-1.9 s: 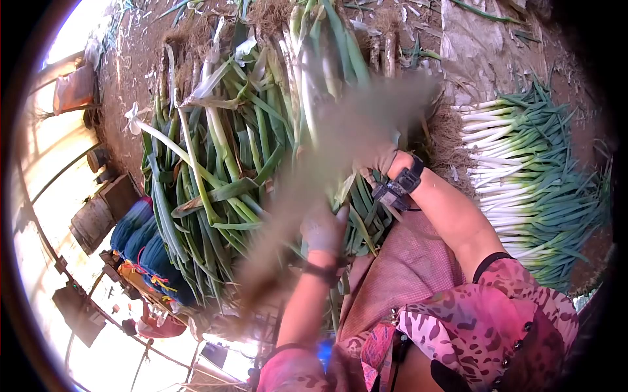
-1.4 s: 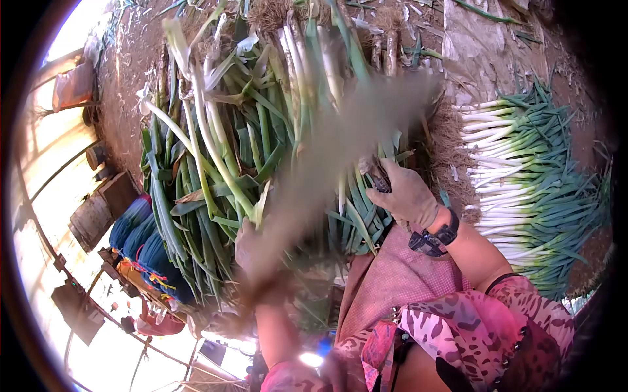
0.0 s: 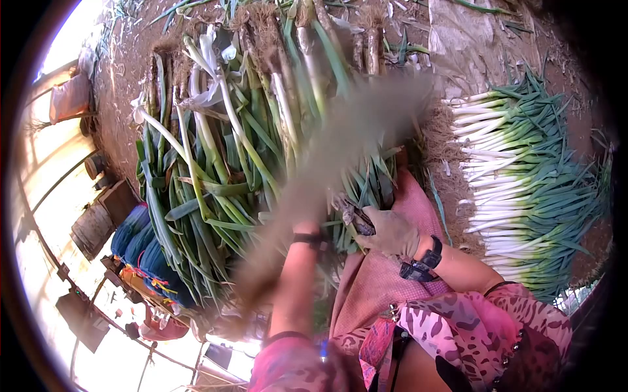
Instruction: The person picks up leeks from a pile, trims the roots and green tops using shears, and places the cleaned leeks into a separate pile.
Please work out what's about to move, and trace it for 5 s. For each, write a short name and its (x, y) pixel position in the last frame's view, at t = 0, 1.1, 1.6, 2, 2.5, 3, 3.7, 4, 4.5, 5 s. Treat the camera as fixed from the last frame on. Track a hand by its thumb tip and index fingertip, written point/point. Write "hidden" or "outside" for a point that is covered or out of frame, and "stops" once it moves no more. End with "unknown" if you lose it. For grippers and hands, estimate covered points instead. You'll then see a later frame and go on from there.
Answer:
dirty metal trimming tool: (352, 215) hidden (345, 207) (344, 232) (348, 209) (341, 196) (334, 188) (335, 188) (335, 187) (351, 184)
small bunch of leeks: (292, 137) (294, 140) (283, 151) (283, 154) (295, 148) (289, 150) (278, 158) (281, 165) (189, 234) (196, 213)
left hand: (319, 188)/(300, 183) (313, 179)/(315, 180) (300, 181)/(279, 172) (295, 179)/(298, 173) (315, 179)/(316, 173) (307, 180)/(293, 171) (300, 193)/(303, 188) (301, 191)/(305, 189) (219, 248)/(216, 239) (294, 112)/(277, 103)
right hand: (358, 237)/(366, 220) (316, 154)/(327, 137) (349, 226)/(360, 211) (353, 258)/(361, 238) (346, 224)/(357, 207) (338, 207)/(351, 192) (324, 202)/(335, 184) (306, 158)/(318, 143) (324, 199)/(333, 180) (345, 200)/(358, 182)

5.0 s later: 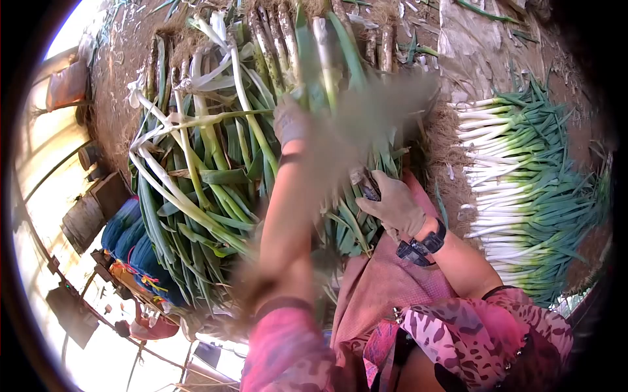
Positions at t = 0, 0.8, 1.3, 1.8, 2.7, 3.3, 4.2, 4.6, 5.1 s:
dirty metal trimming tool: (364, 183) (363, 209) (350, 220) (349, 224) hidden hidden (363, 200) (371, 190) (374, 190)
small bunch of leeks: (285, 78) (301, 112) (294, 131) (293, 135) (300, 147) (298, 149) (203, 211) (243, 166) (243, 166)
left hand: (304, 104)/(286, 93) (336, 177)/(325, 162) (320, 184)/(316, 174) (312, 178)/(310, 174) (319, 203)/(300, 187) (321, 215)/(313, 206) (247, 248)/(230, 237) (323, 114)/(307, 102) (313, 135)/(297, 132)
right hand: (358, 200)/(371, 181) (366, 232)/(376, 216) (356, 241)/(364, 221) (354, 249)/(364, 232) (324, 161)/(335, 145) (329, 171)/(343, 162) (366, 220)/(376, 205) (367, 209)/(379, 192) (373, 213)/(386, 200)

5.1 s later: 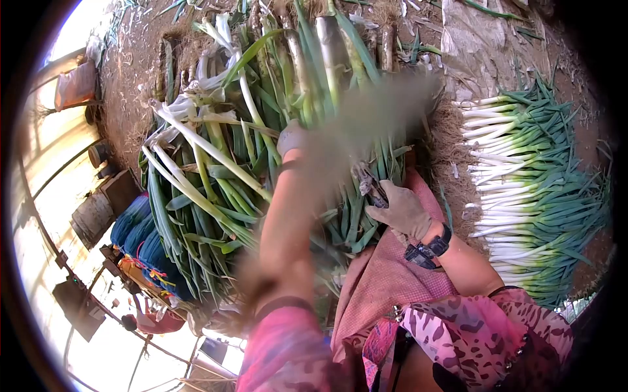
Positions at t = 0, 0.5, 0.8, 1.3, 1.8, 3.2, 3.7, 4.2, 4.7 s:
dirty metal trimming tool: (371, 186) (367, 184) (369, 190) (356, 211) (353, 209) (345, 181) (314, 96) (359, 182) (377, 170)
small bunch of leeks: (304, 98) (303, 102) (303, 113) (298, 123) (290, 127) (306, 119) (298, 114) (302, 118) (303, 131)
left hand: (314, 133)/(299, 131) (322, 127)/(300, 120) (314, 143)/(314, 142) (328, 179)/(314, 162) (309, 165)/(315, 164) (307, 170)/(316, 169) (341, 146)/(315, 130) (332, 151)/(323, 149) (363, 149)/(347, 142)
right hand: (370, 209)/(384, 196) (364, 203)/(377, 189) (364, 210)/(375, 194) (360, 236)/(370, 221) (350, 228)/(364, 213) (339, 192)/(353, 175) (318, 122)/(331, 108) (353, 196)/(365, 178) (374, 183)/(389, 175)

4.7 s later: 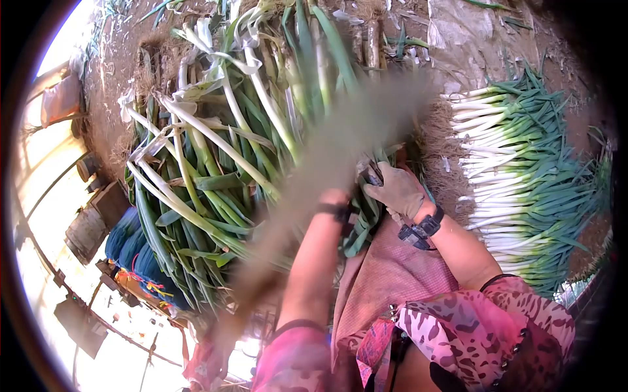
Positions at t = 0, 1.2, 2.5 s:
small bunch of leeks: (289, 137) (289, 139) (253, 132)
left hand: (353, 152)/(336, 145) (314, 209)/(311, 198) (264, 185)/(259, 182)
right hand: (367, 186)/(382, 177) (335, 149)/(348, 135) (284, 156)/(290, 143)

